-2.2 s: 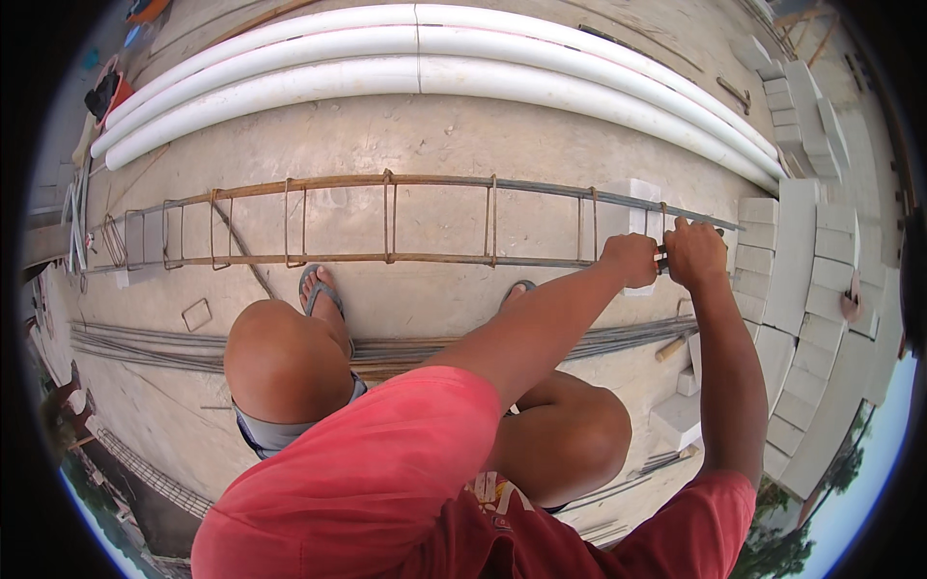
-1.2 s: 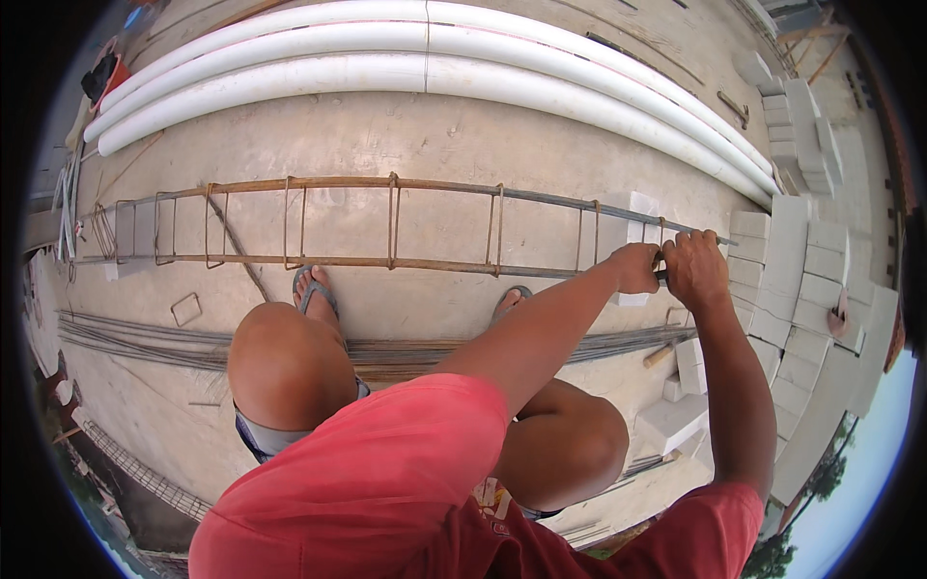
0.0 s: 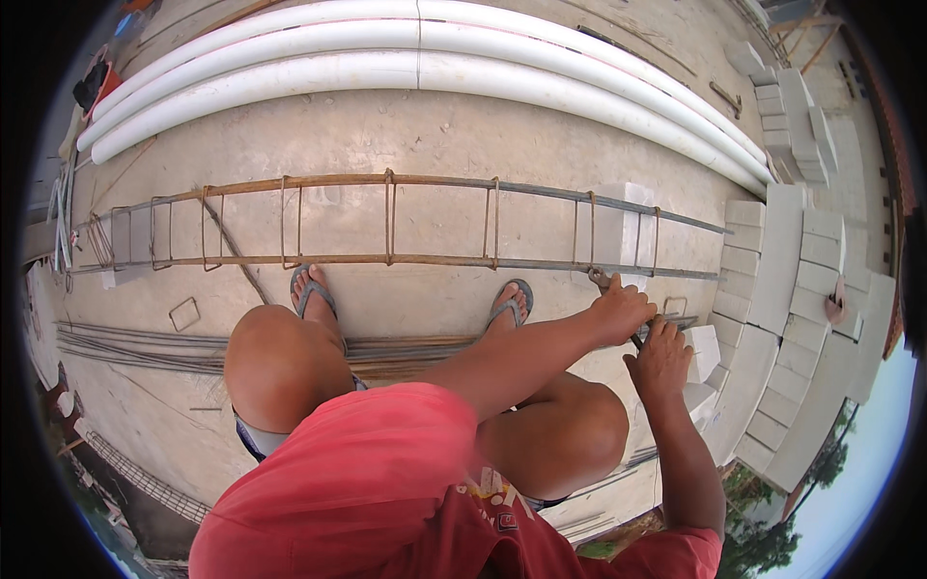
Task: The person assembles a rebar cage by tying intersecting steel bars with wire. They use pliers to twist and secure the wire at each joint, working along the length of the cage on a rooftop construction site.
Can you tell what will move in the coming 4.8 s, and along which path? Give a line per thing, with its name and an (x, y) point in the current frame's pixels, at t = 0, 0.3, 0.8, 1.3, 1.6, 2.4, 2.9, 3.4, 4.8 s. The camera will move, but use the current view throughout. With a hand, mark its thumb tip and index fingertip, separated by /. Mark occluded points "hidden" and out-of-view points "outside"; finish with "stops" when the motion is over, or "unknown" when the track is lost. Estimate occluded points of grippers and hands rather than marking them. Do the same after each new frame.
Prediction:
black pincer pliers with orange bands: (634, 331) (634, 337) (628, 331) (622, 333) (619, 306) (380, 269) (414, 267) (364, 204) (348, 203)
thin steel tie wire: hidden (650, 429) (645, 427) (645, 429) (628, 383) (513, 165) (543, 177) (523, 187) (651, 247)
left hand: (627, 325)/(639, 319) (626, 326)/(634, 320) (624, 326)/(635, 320) (621, 321)/(636, 308) (606, 323)/(591, 302) (400, 256)/(419, 216) (431, 247)/(446, 237) (374, 162)/(352, 164) (596, 202)/(582, 196)
right hand: (640, 342)/(653, 334) (629, 352)/(634, 358) (633, 355)/(637, 349) (623, 357)/(632, 350) (623, 347)/(630, 330) (544, 178)/(545, 178) (545, 195)/(551, 202) (561, 209)/(562, 213) (658, 267)/(648, 261)

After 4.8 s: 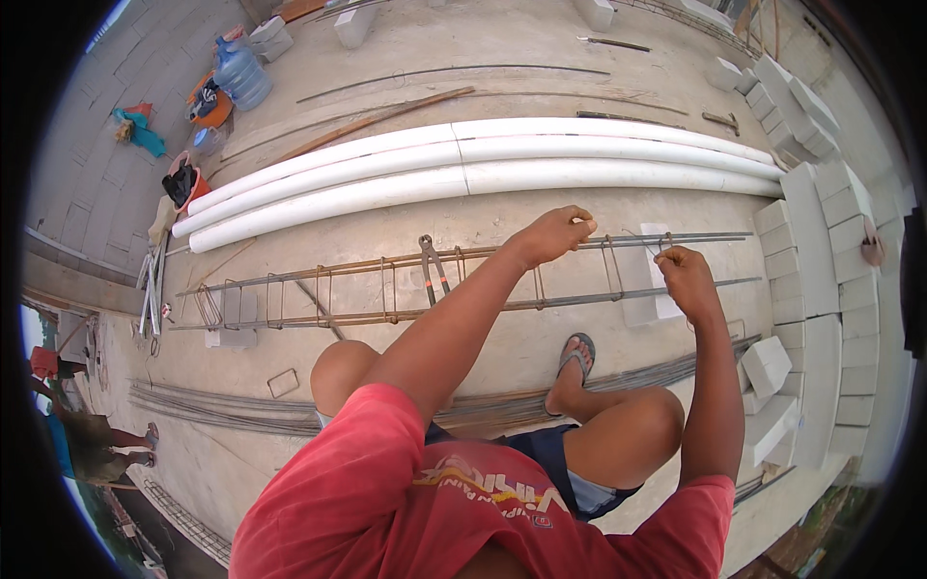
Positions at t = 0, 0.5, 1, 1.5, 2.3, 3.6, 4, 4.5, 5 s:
thin steel tie wire: (649, 249) (609, 247) (611, 254) (609, 247) (605, 247) (607, 247) (673, 226) (675, 226) (666, 183)
left hand: (593, 226)/(589, 230) (591, 231)/(581, 237) (608, 224)/(605, 231) (612, 224)/(608, 231) (600, 249)/(596, 239) (603, 244)/(606, 241) (606, 241)/(607, 232) (610, 243)/(602, 224) (590, 227)/(584, 209)
right hand: (661, 263)/(656, 264) (621, 262)/(617, 268) (613, 248)/(611, 264) (608, 246)/(609, 263) (608, 246)/(609, 260) (609, 249)/(610, 261) (625, 238)/(626, 240) (630, 241)/(630, 241) (597, 210)/(599, 199)

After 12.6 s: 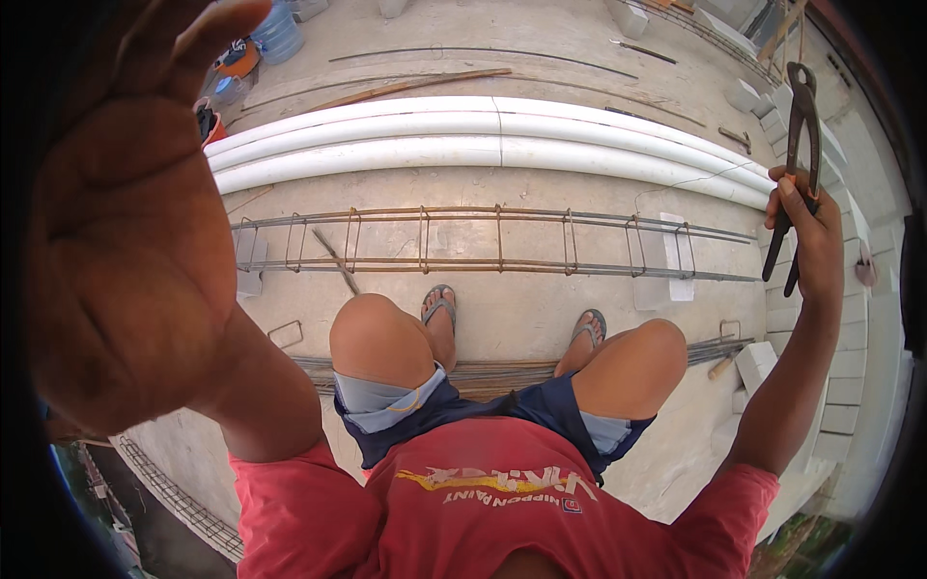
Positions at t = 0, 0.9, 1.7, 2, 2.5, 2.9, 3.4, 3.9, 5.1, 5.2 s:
black pincer pliers with orange bands: (800, 171) (682, 214) (669, 199) (669, 188) (677, 200) (675, 199) (678, 195) (674, 194) (612, 183) (586, 171)
thin steel tie wire: (681, 182) (681, 182) (710, 143) (701, 140) (714, 152) (721, 154) (724, 154) (710, 137) hidden hidden
right hand: (785, 177)/(772, 179) (686, 218)/(679, 200) (677, 191)/(676, 187) (670, 176)/(667, 170) (681, 188)/(682, 183) (691, 197)/(691, 195) (687, 183)/(687, 180) (682, 181)/(680, 167) (630, 211)/(630, 227) (607, 207)/(601, 217)

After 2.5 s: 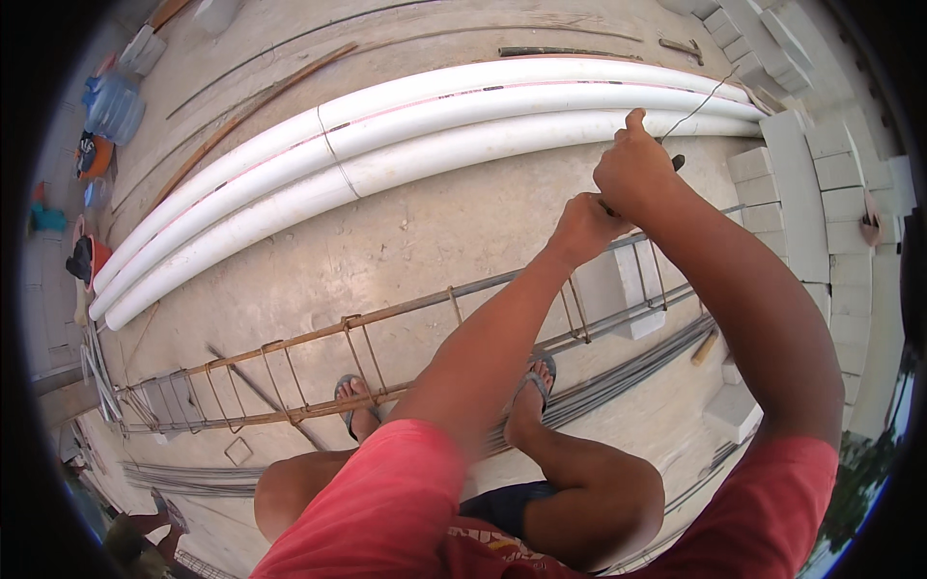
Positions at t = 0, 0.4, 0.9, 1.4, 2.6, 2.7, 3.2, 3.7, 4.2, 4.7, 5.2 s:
black pincer pliers with orange bands: (617, 206) (615, 210) (618, 206) (611, 211) (478, 309) (410, 336) (233, 426) (325, 384) (284, 404) stops
thin steel tie wire: (678, 124) (692, 130) (702, 135) (676, 111) hidden hidden (119, 408) (94, 460) (152, 494) (435, 414) (477, 293)
left hand: (630, 223)/(613, 231) (645, 227)/(616, 213) (640, 236)/(623, 223) (641, 232)/(624, 232) (442, 294)/(471, 239) (334, 340)/(389, 277) (129, 389)/(149, 365) (106, 450)/(116, 432) (102, 440)/(116, 428) (458, 322)/(459, 309) (426, 253)/(425, 258)
right hand: (622, 189)/(622, 177) (641, 205)/(640, 199) (633, 187)/(632, 178) (623, 191)/(617, 165) (518, 367)/(528, 372) (468, 395)/(467, 384) (288, 519)/(250, 397) (354, 415)/(335, 379) (198, 465)/(213, 414) (471, 373)/(469, 332) (515, 315)/(513, 312)

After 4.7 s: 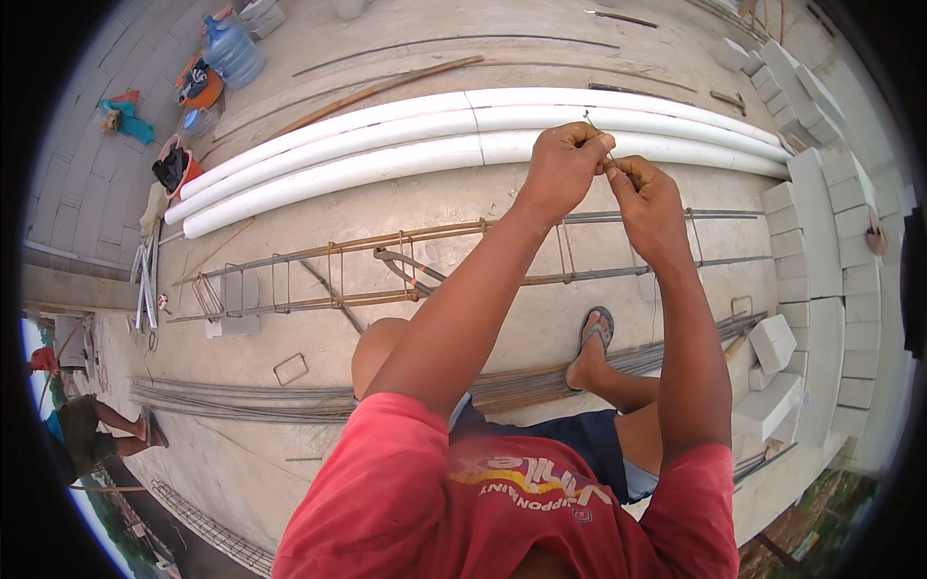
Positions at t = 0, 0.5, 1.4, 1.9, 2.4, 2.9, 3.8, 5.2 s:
thin steel tie wire: (608, 161) (577, 226) (562, 223) (561, 222) (556, 223) (556, 226) (559, 221) (621, 193)
left hand: (615, 139)/(607, 151) (541, 197)/(536, 204) (560, 193)/(557, 197) (562, 199)/(558, 203) (549, 244)/(545, 235) (550, 237)/(540, 230) (557, 215)/(557, 209) (555, 217)/(554, 198)
right hand: (615, 167)/(608, 168) (597, 251)/(594, 253) (563, 228)/(560, 243) (561, 228)/(558, 243) (559, 223)/(568, 245) (558, 225)/(565, 241) (558, 231)/(565, 239) (577, 225)/(580, 223)

